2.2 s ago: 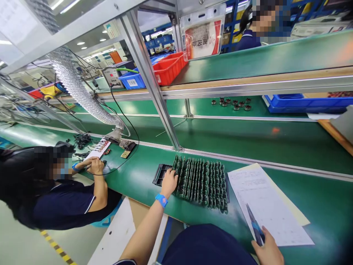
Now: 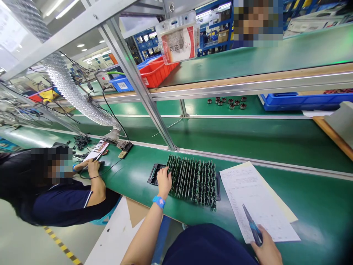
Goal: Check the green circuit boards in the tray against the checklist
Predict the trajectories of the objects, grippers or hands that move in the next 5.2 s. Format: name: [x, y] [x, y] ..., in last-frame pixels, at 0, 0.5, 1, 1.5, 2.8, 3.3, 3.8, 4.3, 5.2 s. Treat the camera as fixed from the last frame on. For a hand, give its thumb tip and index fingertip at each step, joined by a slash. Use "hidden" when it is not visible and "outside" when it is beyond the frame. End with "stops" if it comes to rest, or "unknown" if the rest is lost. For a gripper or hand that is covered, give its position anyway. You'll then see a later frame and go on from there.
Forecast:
left hand: [169, 173]/[168, 168] [164, 172]/[168, 172] [167, 173]/[167, 168] [170, 175]/[169, 169] [184, 179]/[181, 175] [183, 179]/[181, 175] [179, 179]/[184, 176] [188, 179]/[187, 172] [193, 181]/[192, 179]

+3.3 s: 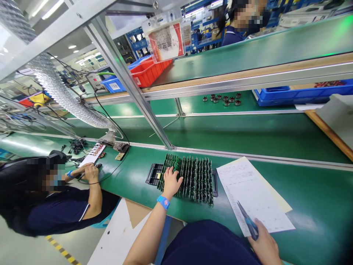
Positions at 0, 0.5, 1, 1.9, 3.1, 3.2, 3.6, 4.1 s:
left hand: [180, 177]/[178, 173] [176, 178]/[181, 175] [185, 177]/[184, 170] [190, 179]/[190, 177] [190, 179]/[192, 179] [193, 180]/[192, 179] [193, 182]/[195, 174] [201, 185]/[199, 175]

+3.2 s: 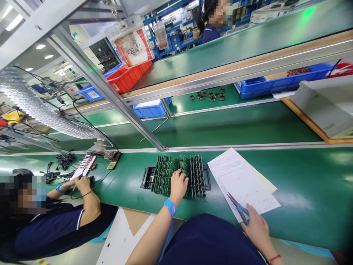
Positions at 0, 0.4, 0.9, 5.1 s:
left hand: [186, 178]/[185, 177] [186, 179]/[188, 172] [193, 182]/[191, 172] unknown
right hand: [245, 220]/[245, 208] [245, 221]/[245, 208] [246, 221]/[245, 208] [244, 215]/[245, 216]

